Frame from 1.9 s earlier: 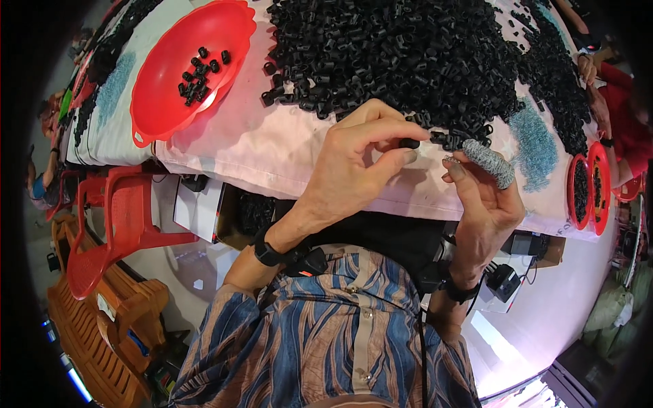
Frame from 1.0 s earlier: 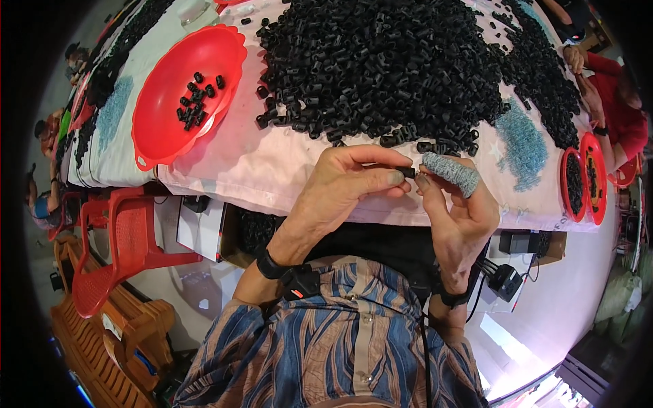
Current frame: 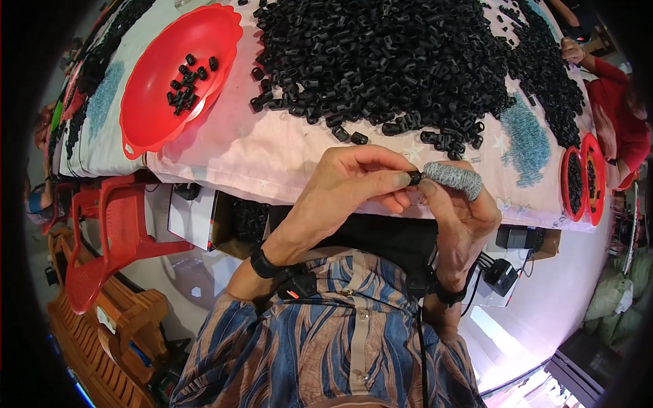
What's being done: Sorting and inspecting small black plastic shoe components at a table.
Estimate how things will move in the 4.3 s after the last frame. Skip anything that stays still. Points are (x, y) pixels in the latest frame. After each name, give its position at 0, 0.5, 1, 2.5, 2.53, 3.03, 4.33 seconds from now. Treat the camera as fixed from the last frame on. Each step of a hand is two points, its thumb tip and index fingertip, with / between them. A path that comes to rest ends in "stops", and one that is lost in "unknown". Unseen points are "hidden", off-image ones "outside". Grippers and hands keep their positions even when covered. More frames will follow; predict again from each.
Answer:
black plastic barrel housing: (414, 178) (366, 134) (310, 128) (336, 142) (336, 142) (375, 159) (388, 157)
black plastic plunger insert: (391, 129) (391, 129) (391, 129) hidden hidden (393, 158) (398, 154)
left hand: (398, 174)/(408, 167) (351, 143)/(366, 133) (294, 131)/(309, 118) (321, 139)/(337, 128) (321, 139)/(337, 128) (357, 156)/(369, 146) (378, 163)/(387, 150)
right hand: (425, 184)/(432, 171) (451, 177)/(459, 163) (404, 142)/(405, 129) (393, 146)/(397, 141) (393, 144)/(397, 139) (403, 161)/(401, 145) (403, 163)/(406, 151)

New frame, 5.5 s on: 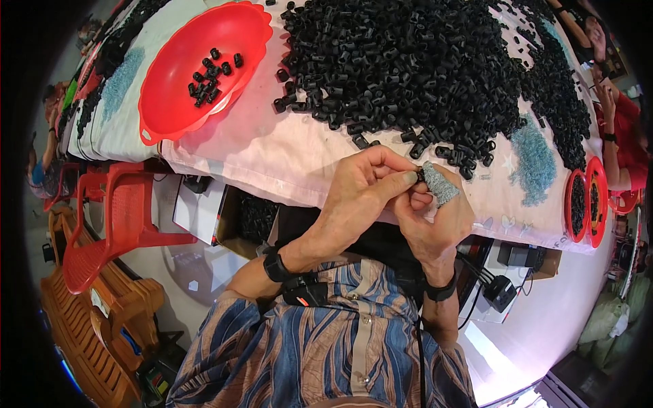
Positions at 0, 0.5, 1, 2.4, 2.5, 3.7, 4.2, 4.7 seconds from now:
left hand: (408, 173)/(414, 171) (409, 175)/(414, 170) (408, 178)/(419, 176) (417, 193)/(421, 177) (416, 194)/(420, 177) (415, 192)/(422, 168) stops
right hand: (405, 182)/(426, 174) (407, 184)/(426, 174) (410, 184)/(426, 171) (436, 190)/(438, 175) (436, 190)/(438, 176) (436, 190)/(444, 173) stops

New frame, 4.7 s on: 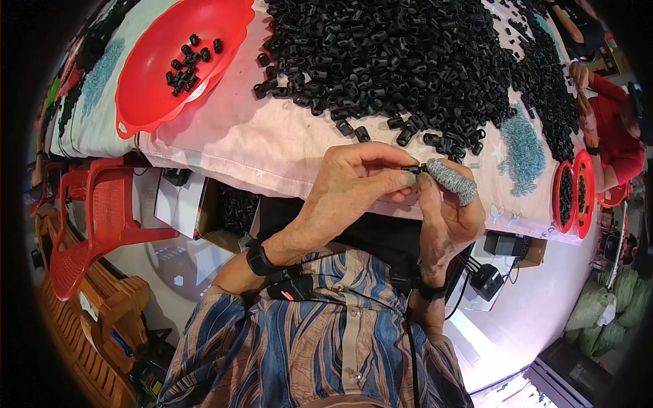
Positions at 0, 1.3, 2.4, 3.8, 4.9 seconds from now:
black plastic plunger insert: (422, 167) (415, 168) (413, 156) (411, 172) hidden
left hand: (406, 178)/(412, 163) (398, 176)/(406, 166) (397, 158)/(406, 154) (399, 180)/(402, 178) (406, 184)/(411, 178)
right hand: (423, 177)/(435, 165) (414, 177)/(424, 165) (399, 169)/(416, 148) (394, 186)/(412, 173) (421, 181)/(429, 176)

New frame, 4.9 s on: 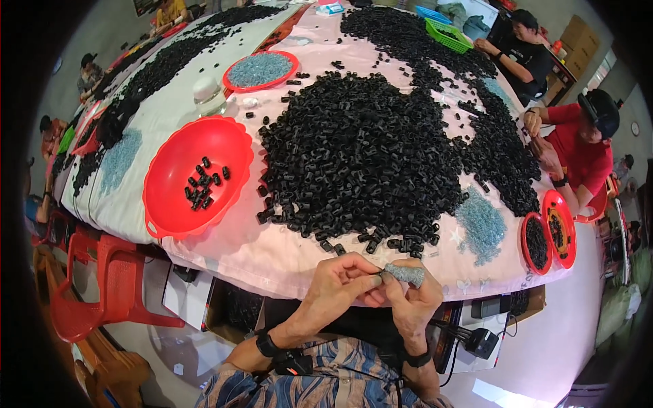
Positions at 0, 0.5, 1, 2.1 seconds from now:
black plastic barrel housing: (382, 275) (378, 268) (373, 264) (382, 264)
left hand: (374, 278)/(377, 274) (371, 272)/(374, 267) (365, 266)/(369, 264) (377, 269)/(377, 263)
right hand: (386, 274)/(391, 269) (385, 271)/(389, 265) (366, 275)/(382, 261) (372, 268)/(385, 254)

